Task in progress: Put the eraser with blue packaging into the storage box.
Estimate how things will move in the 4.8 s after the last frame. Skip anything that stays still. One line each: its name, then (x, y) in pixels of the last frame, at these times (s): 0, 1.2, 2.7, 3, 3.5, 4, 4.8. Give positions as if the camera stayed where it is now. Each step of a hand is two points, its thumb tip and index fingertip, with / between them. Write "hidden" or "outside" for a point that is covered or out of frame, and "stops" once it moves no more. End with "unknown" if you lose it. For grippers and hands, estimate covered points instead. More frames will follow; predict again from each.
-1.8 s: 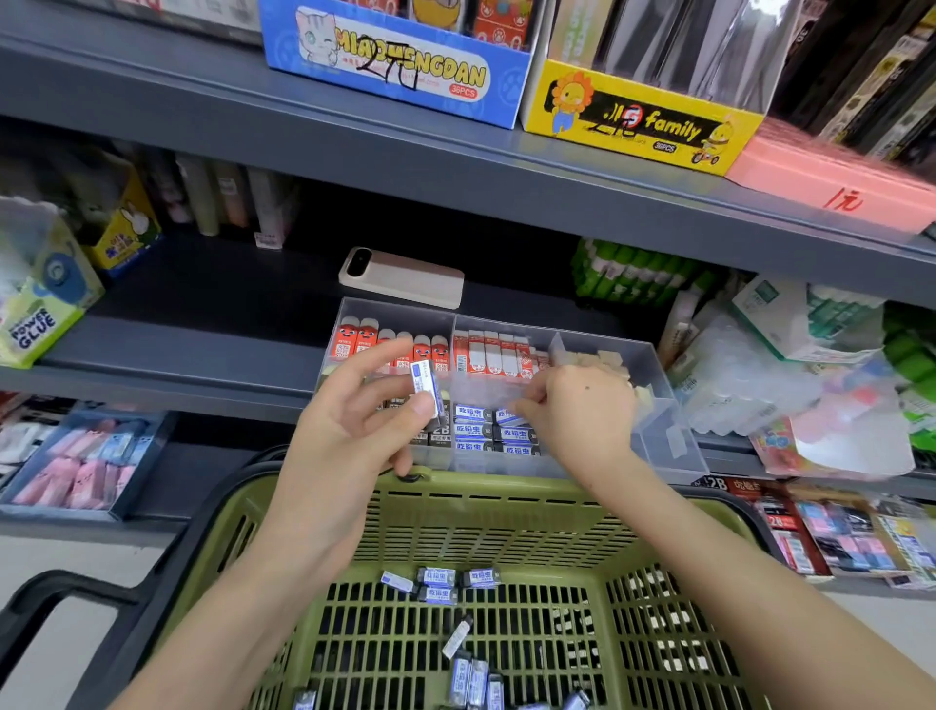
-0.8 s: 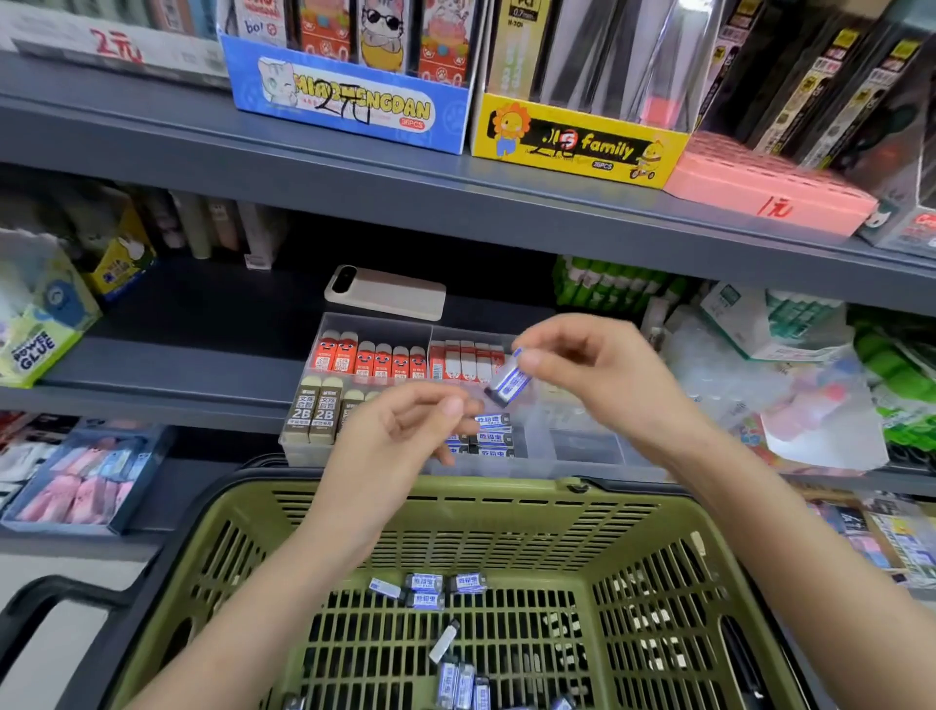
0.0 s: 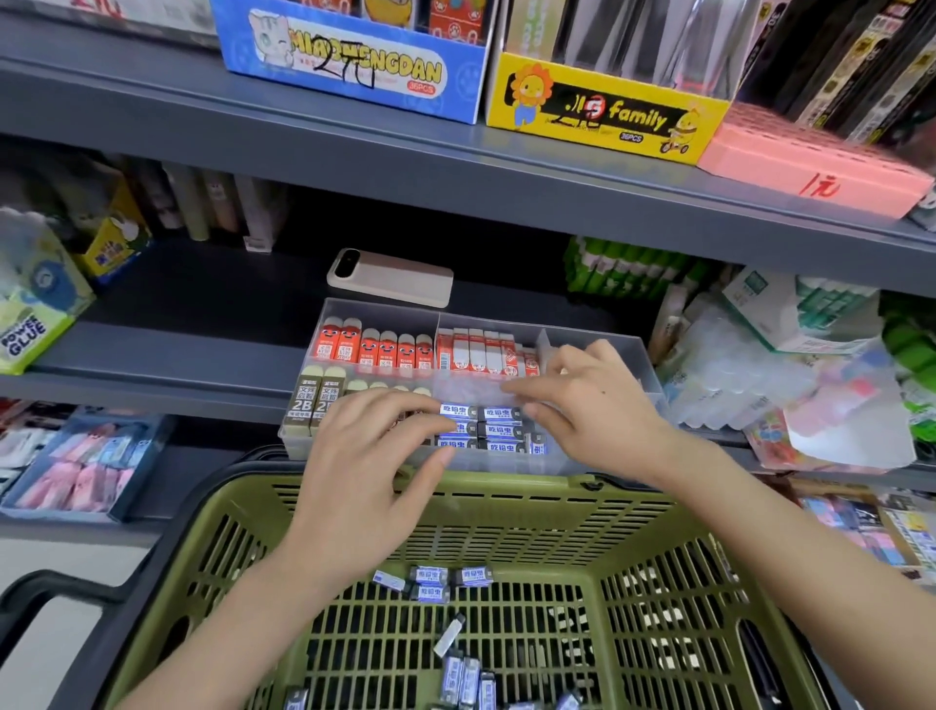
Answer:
bunch of blue-wrapped erasers: hidden outside (463, 667) (460, 654) (417, 653) (434, 651) (354, 444)
blue-wrapped eraser: hidden hidden (506, 666) (497, 663) (488, 622) (484, 557) (499, 396)
blue-wrapped eraser: hidden hidden hidden hidden hidden (479, 618) (361, 379)
left hand: (449, 443)/(450, 430) (425, 499)/(431, 479) (482, 690)/(462, 641) (473, 668)/(463, 636) (446, 617)/(447, 632) (491, 630)/(468, 642) (364, 396)/(390, 410)
right hand: (518, 396)/(495, 377) (571, 458)/(539, 431) (505, 675)/(522, 690) (466, 699)/(513, 660) (482, 655)/(492, 621) (485, 598)/(485, 567) (501, 386)/(511, 360)

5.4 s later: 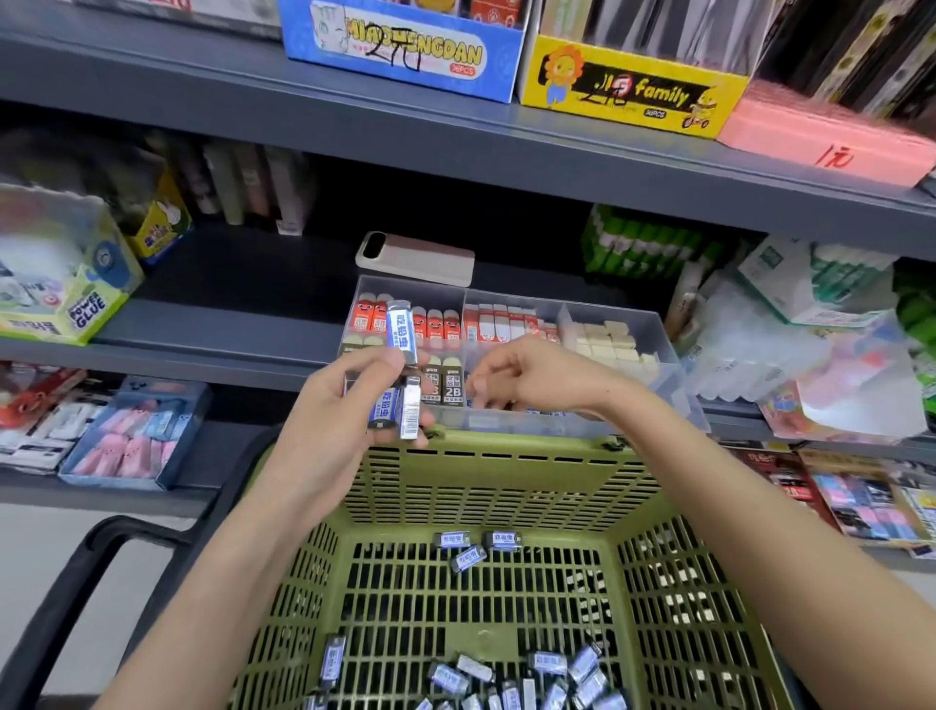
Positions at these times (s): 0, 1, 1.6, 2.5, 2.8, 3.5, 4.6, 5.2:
bunch of blue-wrapped erasers: (398, 392) (397, 397) (388, 392) (377, 405) (365, 392) (357, 409) (368, 412) (498, 421)
blue-wrapped eraser: (401, 332) (496, 378) (481, 383) (481, 383) hidden hidden hidden hidden
blue-wrapped eraser: hidden hidden (415, 385) (512, 312) (488, 381) hidden hidden hidden
blue-wrapped eraser: hidden hidden hidden hidden (382, 387) (405, 373) (486, 374) hidden
left hand: (402, 351)/(435, 360) (423, 388)/(428, 356) (417, 402)/(416, 362) (407, 379)/(411, 363) (391, 362)/(399, 361) (396, 363)/(401, 356) (377, 375)/(406, 353) (497, 363)/(530, 329)
right hand: (477, 385)/(465, 394) (502, 389)/(509, 383) (493, 383)/(517, 407) (509, 309)/(513, 283) (493, 378)/(494, 383) (422, 402)/(423, 386) (502, 353)/(507, 377) (482, 433)/(474, 386)

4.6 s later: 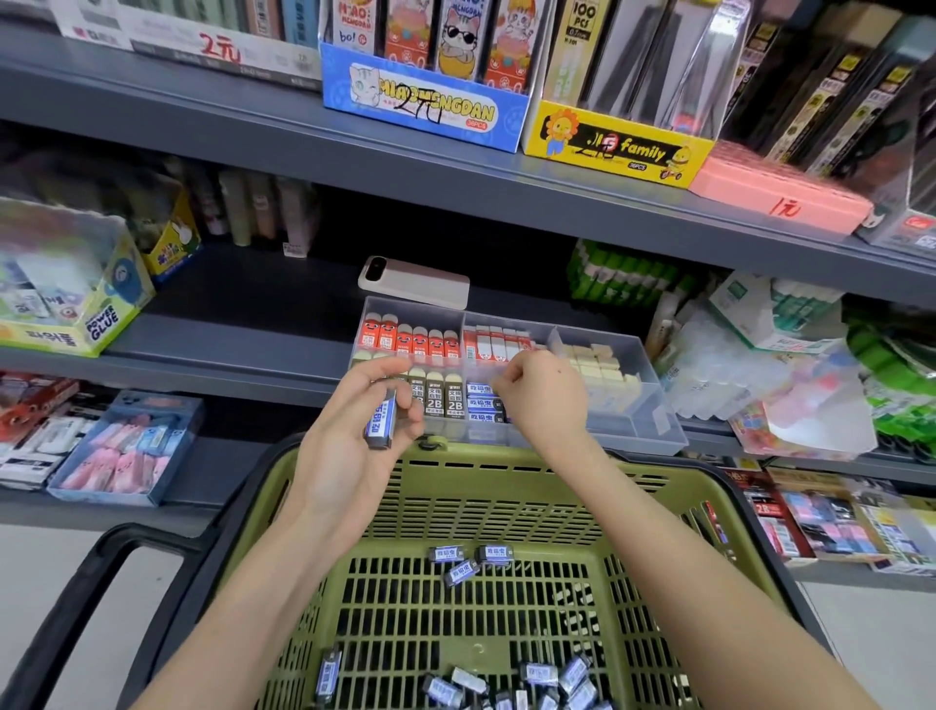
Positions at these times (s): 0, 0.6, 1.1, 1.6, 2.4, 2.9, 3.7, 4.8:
bunch of blue-wrapped erasers: (382, 420) (503, 429) (563, 415) (529, 418) hidden hidden hidden hidden
bunch of blue-wrapped erasers: hidden hidden (465, 563) (465, 563) (465, 563) (465, 572) (438, 573) (451, 398)
blue-wrapped eraser: (496, 555) (496, 555) (496, 555) (496, 555) (496, 555) (498, 556) (476, 562) (530, 416)
left hand: (389, 387)/(418, 366) (503, 376)/(532, 346) (516, 442)/(502, 427) (502, 455)/(496, 419) (500, 454)/(497, 418) (466, 568)/(464, 540) (443, 562)/(443, 563) (448, 356)/(459, 369)
right hand: (499, 370)/(504, 392) (489, 439)/(480, 397) (560, 397)/(568, 385) (520, 414)/(532, 422) (540, 393)/(551, 424) (511, 562)/(508, 540) (477, 571)/(490, 571) (531, 413)/(527, 405)

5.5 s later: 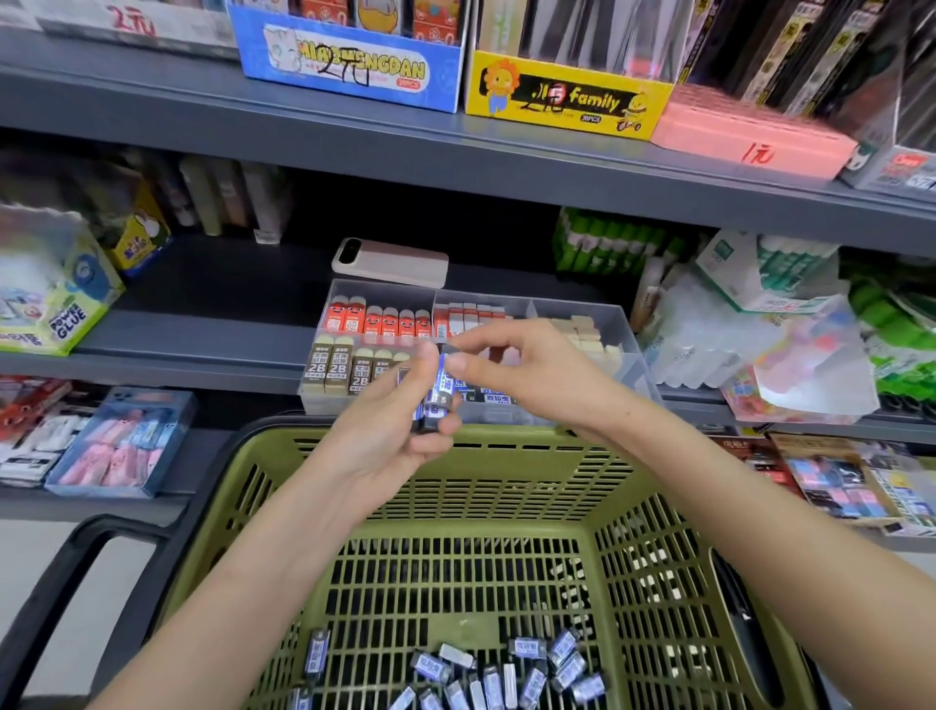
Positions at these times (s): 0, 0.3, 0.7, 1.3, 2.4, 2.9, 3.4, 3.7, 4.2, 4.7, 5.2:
bunch of blue-wrapped erasers: (431, 400) (426, 400) (395, 387) (402, 388) (413, 377) (444, 364) (525, 325) (533, 366) (527, 394) hidden hidden
blue-wrapped eraser: (443, 379) (513, 325) (473, 375) hidden hidden hidden hidden hidden hidden hidden hidden
blue-wrapped eraser: hidden hidden hidden (420, 374) (502, 359) (497, 372) hidden hidden hidden hidden hidden
left hand: (436, 341)/(466, 366) (449, 352)/(466, 367) (427, 379)/(425, 372) (429, 375)/(427, 372) (419, 355)/(441, 348) (450, 370)/(456, 345) (506, 333)/(505, 336) (518, 418)/(519, 384) (509, 419)/(512, 393) (483, 436)/(481, 407) (444, 448)/(446, 440)
right hand: (445, 355)/(435, 354) (505, 317)/(492, 311) (472, 370)/(472, 361) (487, 358)/(468, 360) (499, 365)/(511, 344) (508, 359)/(502, 353) (529, 332)/(524, 322) (526, 356)/(528, 333) (515, 378)/(516, 383) (511, 394)/(507, 341) (504, 419)/(511, 367)

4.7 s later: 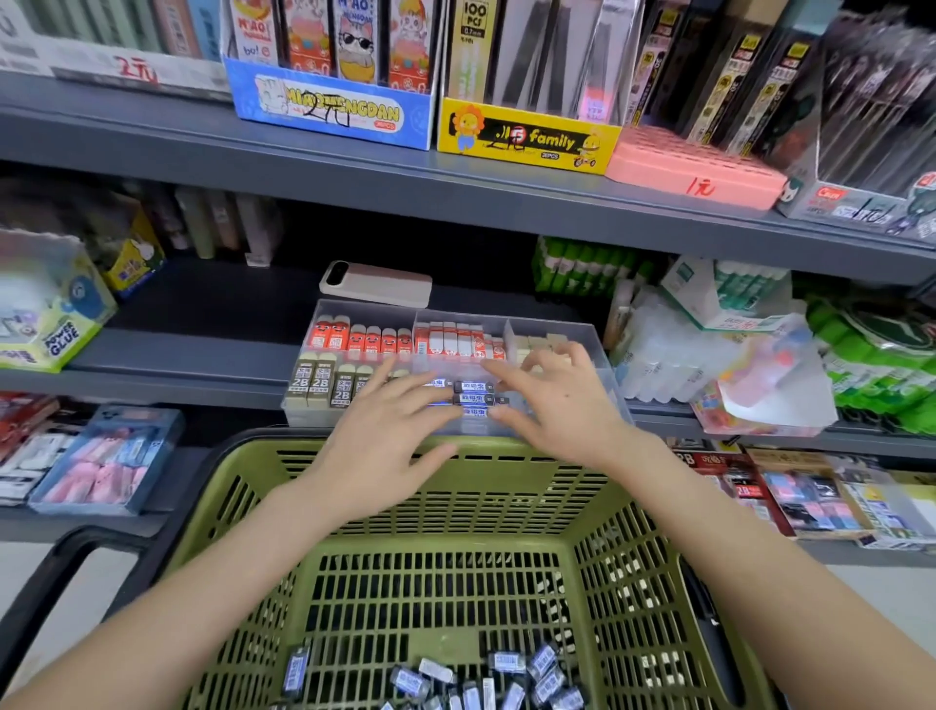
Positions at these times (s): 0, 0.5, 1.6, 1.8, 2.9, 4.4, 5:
bunch of blue-wrapped erasers: (423, 676) (423, 676) (417, 660) (422, 654) (396, 610) (387, 594) (381, 590)
blue-wrapped eraser: hidden hidden hidden hidden (488, 695) (448, 694) (447, 530)
left hand: (458, 446)/(457, 419) (420, 457)/(423, 450) (423, 666)/(420, 620) (425, 668)/(433, 611) (428, 557)/(433, 579) (424, 543)/(430, 556) (441, 533)/(443, 538)
right hand: (485, 406)/(483, 357) (477, 430)/(485, 381) (511, 651)/(518, 610) (507, 614)/(520, 592) (498, 694)/(461, 656) outside/(424, 659) (415, 560)/(428, 509)

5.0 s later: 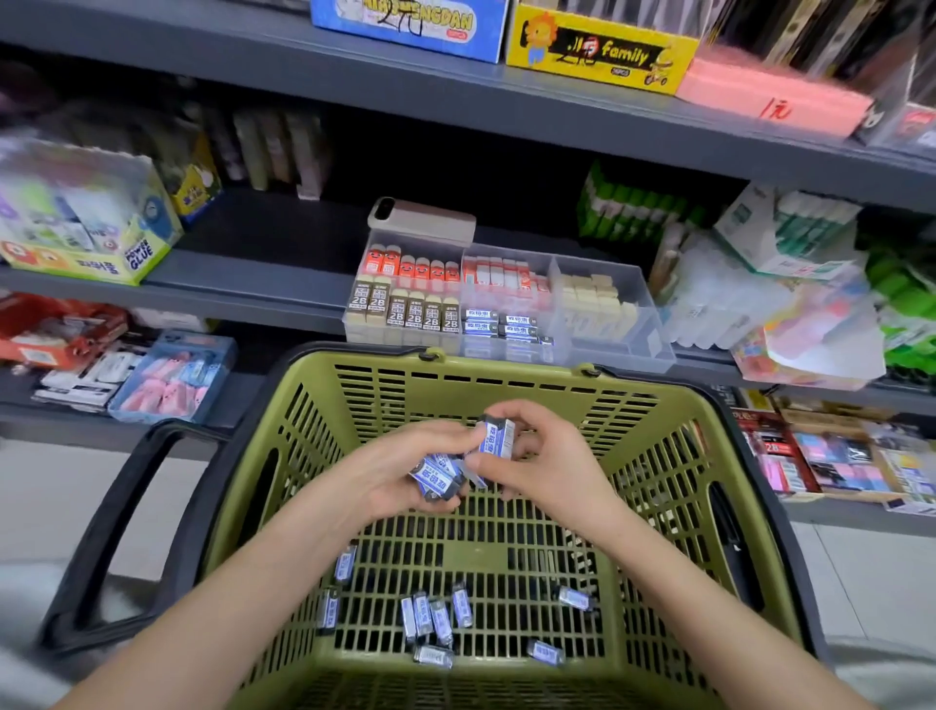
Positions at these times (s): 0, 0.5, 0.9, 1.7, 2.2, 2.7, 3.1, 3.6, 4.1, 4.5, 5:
bunch of blue-wrapped erasers: (440, 476) (439, 395) (386, 300) (418, 324) (415, 336) (397, 328) (393, 330) (392, 325) (396, 326) (400, 327) (402, 332)
blue-wrapped eraser: (496, 438) (520, 386) (492, 314) (483, 305) (477, 298) hidden hidden hidden hidden hidden hidden
blue-wrapped eraser: hidden (464, 364) (401, 262) (435, 288) (493, 276) (482, 325) hidden hidden hidden hidden hidden
blue-wrapped eraser: hidden (461, 400) (405, 297) (440, 326) (443, 326) (424, 315) (426, 311) (485, 315) (483, 313) stops
blue-wrapped eraser: hidden (417, 410) (364, 318) (397, 341) (400, 342) (380, 335) (387, 336) (385, 335) (393, 336) (472, 278) (512, 296)
left hand: (489, 441)/(489, 449) (465, 375)/(475, 386) (401, 268)/(421, 277) (437, 299)/(456, 308) (435, 303)/(455, 303) (414, 291)/(435, 290) (419, 290)/(439, 289) (404, 273)/(433, 287) (408, 273)/(439, 288) (414, 279)/(441, 290) (421, 291)/(442, 291)
right hand: (464, 463)/(478, 419) (526, 388)/(523, 367) (496, 313)/(514, 303) (464, 274)/(457, 310) (516, 281)/(500, 279) (487, 315)/(483, 329) (434, 315)/(436, 306) (488, 313)/(490, 300) (416, 315)/(421, 293) (464, 303)/(474, 276) (499, 289)/(518, 288)

